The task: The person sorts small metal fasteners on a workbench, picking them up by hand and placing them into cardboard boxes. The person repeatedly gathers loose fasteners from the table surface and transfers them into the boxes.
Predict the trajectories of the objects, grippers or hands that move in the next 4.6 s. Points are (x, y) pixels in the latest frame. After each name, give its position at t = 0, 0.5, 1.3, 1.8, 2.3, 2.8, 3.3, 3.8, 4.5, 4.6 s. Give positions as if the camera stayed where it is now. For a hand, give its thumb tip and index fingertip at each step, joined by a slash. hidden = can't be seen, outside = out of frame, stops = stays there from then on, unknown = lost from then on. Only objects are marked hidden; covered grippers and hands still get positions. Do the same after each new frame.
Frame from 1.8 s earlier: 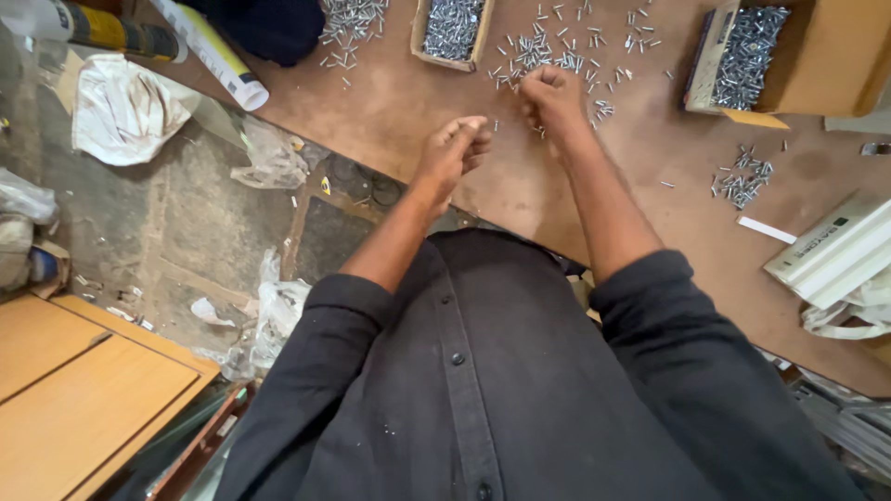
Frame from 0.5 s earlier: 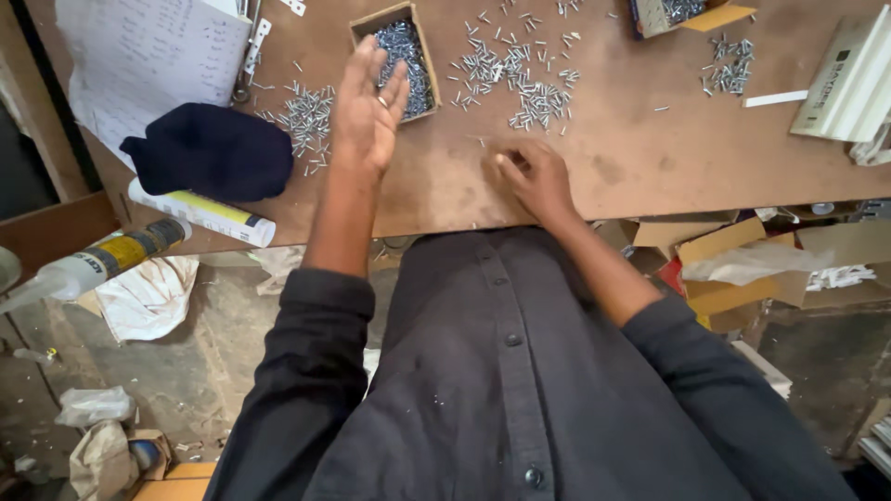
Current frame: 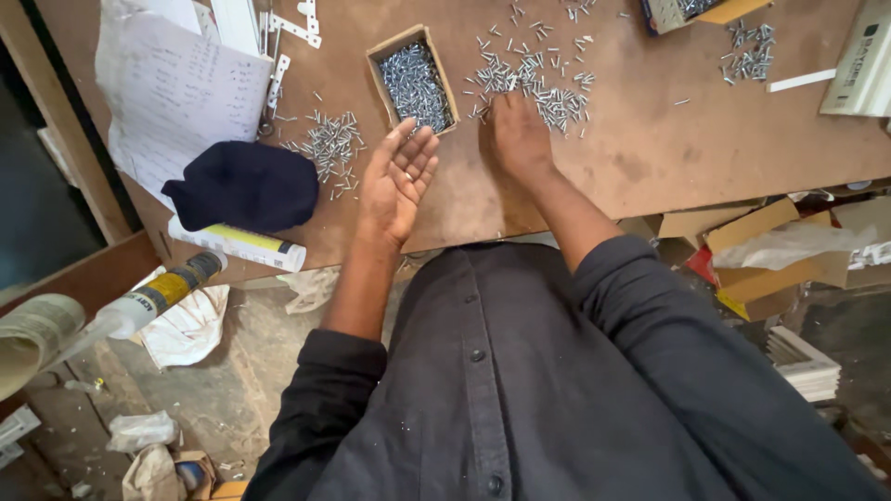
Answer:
small bunch of silver screws: hidden (447, 142) (428, 154) (436, 153) (427, 173) (420, 174) (439, 173) hidden hidden hidden
left hand: (392, 136)/(412, 123) (427, 105)/(460, 101) (414, 122)/(442, 118) (424, 127)/(447, 120) (414, 151)/(435, 143) (408, 150)/(429, 142) (425, 135)/(450, 125) (390, 58)/(396, 41) (501, 198)/(510, 192) (502, 195)/(510, 190)
right hand: (491, 119)/(498, 110) (494, 117)/(499, 120) (481, 119)/(485, 113) (484, 123)/(492, 112) (483, 114)/(488, 110) (468, 121)/(467, 111) (442, 142)/(442, 127) (526, 211)/(532, 200) (554, 38)/(558, 28) (547, 36)/(550, 26)

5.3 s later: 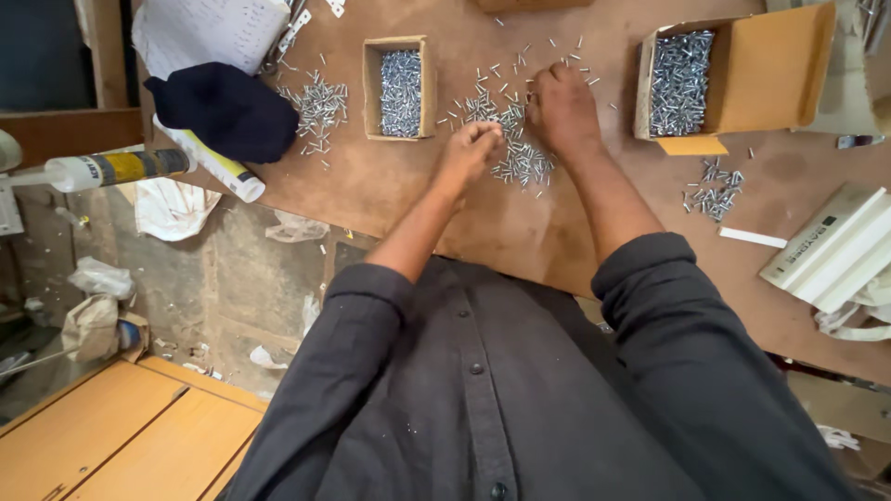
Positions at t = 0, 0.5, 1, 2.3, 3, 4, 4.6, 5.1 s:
left hand: (503, 126)/(508, 121) (490, 106)/(507, 118) (475, 132)/(487, 133) (314, 120)/(321, 113) (323, 167)/(328, 158) (403, 213)/(406, 203) (406, 260)/(408, 252) (396, 291)/(395, 282)
right hand: (532, 95)/(534, 86) (525, 114)/(531, 110) (531, 90)/(535, 86) (504, 212)/(513, 200) (509, 134)/(515, 127) (689, 91)/(695, 91) (587, 81)/(595, 73) (599, 36)/(599, 25)

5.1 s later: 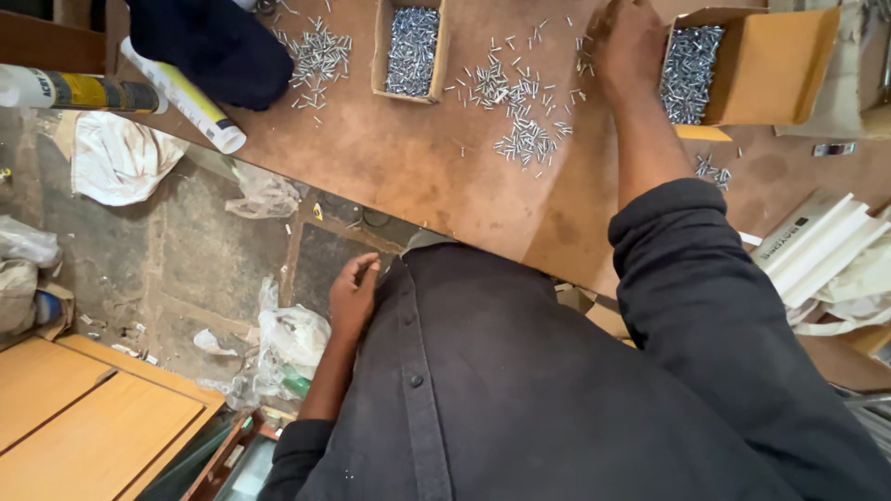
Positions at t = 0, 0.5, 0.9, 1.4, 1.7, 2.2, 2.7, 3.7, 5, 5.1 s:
left hand: (375, 266)/(373, 257) (394, 254)/(391, 244) (392, 257)/(390, 247) (390, 254)/(388, 242) (386, 256)/(383, 245) (380, 257)/(378, 248) (400, 249)/(400, 239) (386, 260)/(385, 249) (475, 194)/(478, 180) (487, 182)/(492, 167)
right hand: (608, 25)/(609, 13) (595, 27)/(595, 18) (595, 19)/(596, 16) (578, 28)/(578, 31) (518, 67)/(525, 56) (540, 44)/(537, 44) (523, 93)/(526, 80) (501, 68)/(505, 61) (649, 223)/(619, 225) (595, 242)/(574, 243)

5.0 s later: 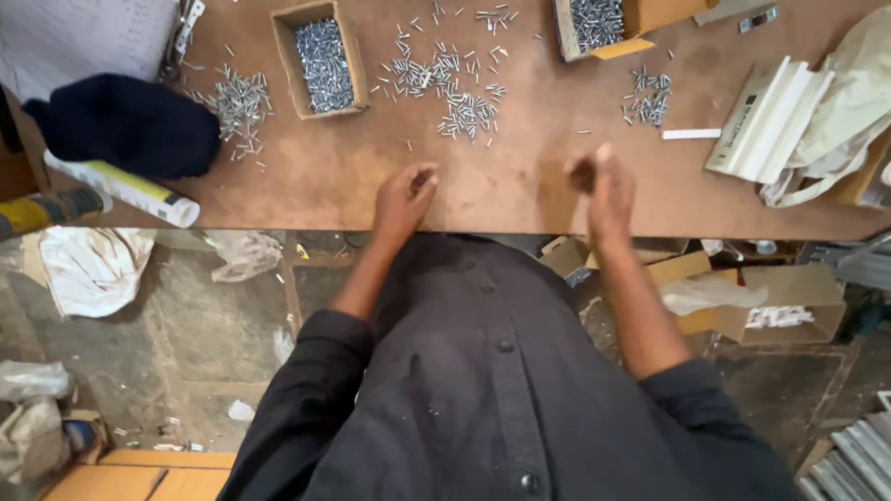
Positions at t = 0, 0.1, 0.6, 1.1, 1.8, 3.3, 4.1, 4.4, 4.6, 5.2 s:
left hand: (435, 180)/(433, 166) (442, 165)/(441, 148) (471, 133)/(481, 107) (448, 138)/(450, 129) (447, 130)/(460, 122) (466, 129)/(450, 67) (461, 77)/(453, 50) (467, 69)/(457, 47) (465, 70)/(463, 49) (464, 61)/(456, 46)
right hand: (606, 149)/(579, 161) (563, 185)/(544, 193) (500, 229)/(494, 224) (495, 237)/(492, 234) (500, 249)/(498, 246) (499, 252)/(499, 247) (504, 259)/(505, 255) stops

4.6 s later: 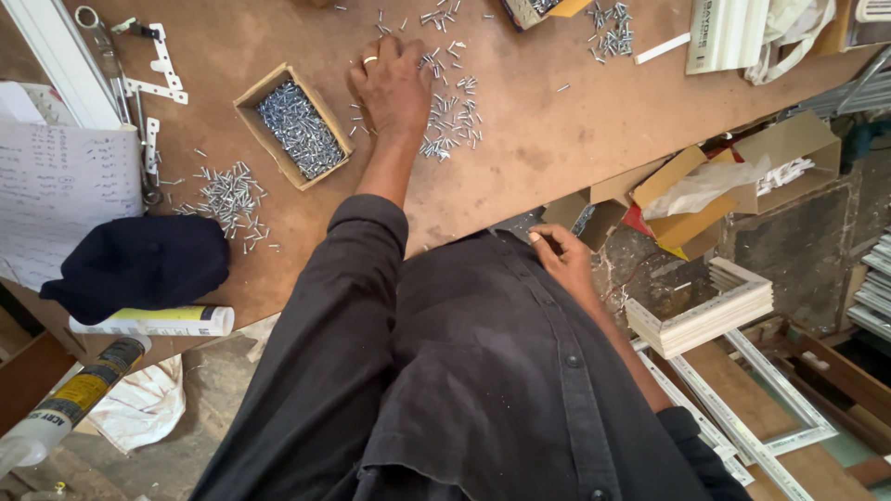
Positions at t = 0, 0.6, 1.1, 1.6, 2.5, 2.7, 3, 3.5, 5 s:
left hand: (432, 72)/(423, 52) (428, 64)/(415, 53) (478, 121)/(477, 111) (551, 171)/(549, 165) (487, 210)/(478, 201) (475, 232)/(467, 223) (480, 223)/(471, 214) (468, 229)/(459, 220) (207, 166)/(194, 164)
right hand: (535, 236)/(534, 231) (530, 238)/(531, 232) (534, 225)/(532, 221) (563, 183)/(560, 174) outside (594, 27)/(593, 23) (568, 92)/(568, 86) (587, 88)/(585, 83) (517, 201)/(512, 193)

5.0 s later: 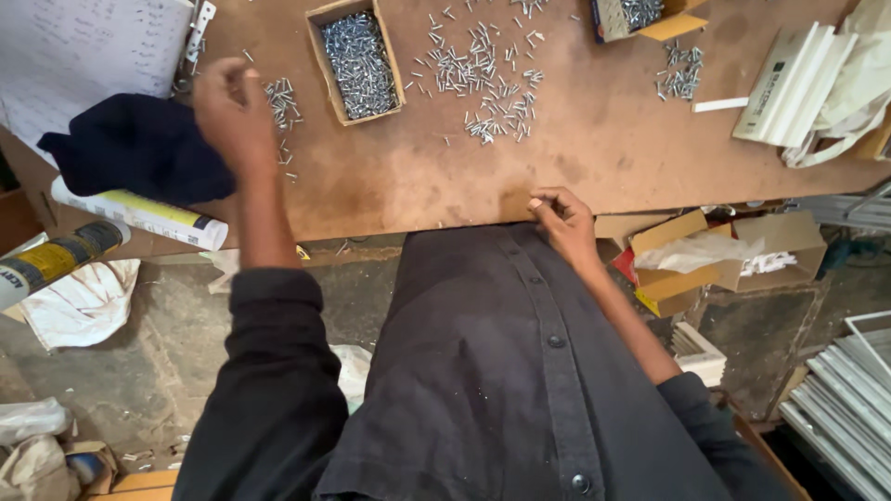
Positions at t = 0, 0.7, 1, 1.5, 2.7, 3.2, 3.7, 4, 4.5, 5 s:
small bunch of silver screws: hidden hidden hidden (518, 212) (531, 203) (534, 209) (536, 202) (538, 187) (506, 159) (456, 183)
left hand: (251, 69)/(238, 63) (448, 153)/(438, 142) (468, 160)/(460, 154) (474, 145)/(482, 133) (457, 174)/(456, 154) (469, 165)/(454, 139) (462, 151)/(451, 147) (461, 142)/(449, 140) (476, 132)/(483, 125) (448, 161)/(458, 157)
right hand: (536, 204)/(534, 196) (535, 217)/(533, 210) (530, 203)/(523, 201) (522, 189)/(508, 196) (552, 184)/(527, 186) (544, 192)/(533, 192) (554, 187)/(537, 185) (575, 165)/(540, 169) (529, 129)/(497, 138) (524, 163)/(524, 160)

